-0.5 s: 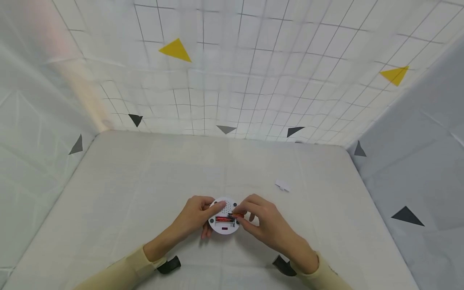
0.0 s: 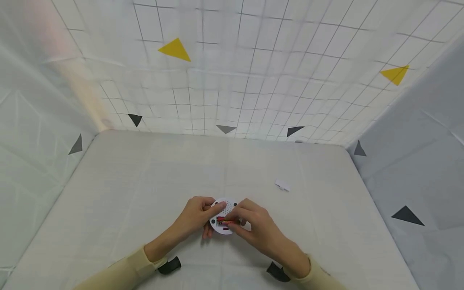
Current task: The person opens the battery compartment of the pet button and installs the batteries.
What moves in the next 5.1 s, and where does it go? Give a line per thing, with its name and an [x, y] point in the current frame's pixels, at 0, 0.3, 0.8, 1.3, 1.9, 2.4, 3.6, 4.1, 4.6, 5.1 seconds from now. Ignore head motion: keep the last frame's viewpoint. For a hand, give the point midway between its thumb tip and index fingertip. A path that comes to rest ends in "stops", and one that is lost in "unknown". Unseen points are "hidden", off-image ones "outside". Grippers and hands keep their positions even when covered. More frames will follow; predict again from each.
right hand: [231, 224] [228, 226] [228, 227] [226, 226] [225, 226] [228, 223] [226, 212] [225, 213] stops

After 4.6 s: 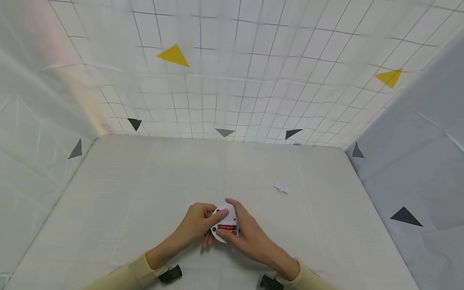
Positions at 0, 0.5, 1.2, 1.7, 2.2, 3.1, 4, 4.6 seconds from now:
white battery cover: [281, 187] [281, 187] [281, 187] [281, 187] [282, 188] [280, 187] [271, 188] [262, 193]
right hand: [225, 215] [225, 218] [241, 206] [261, 198] [282, 189] [289, 189] [276, 189] [267, 194]

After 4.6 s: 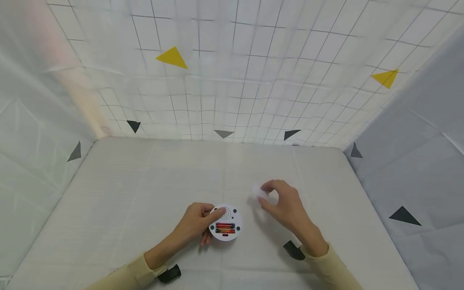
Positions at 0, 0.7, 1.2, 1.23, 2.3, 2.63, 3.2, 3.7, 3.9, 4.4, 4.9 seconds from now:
white battery cover: [260, 193] [252, 202] [247, 208] [247, 209] [238, 218] [233, 222] [227, 226] stops
right hand: [266, 195] [256, 204] [252, 210] [252, 210] [243, 222] [238, 226] [232, 231] stops

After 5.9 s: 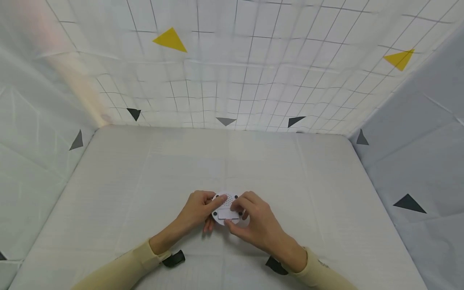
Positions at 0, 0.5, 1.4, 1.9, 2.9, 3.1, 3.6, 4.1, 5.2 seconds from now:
right hand: [234, 217] [235, 217] [234, 216] [233, 214] [232, 209] [231, 210] [233, 208] [239, 202] [240, 202]

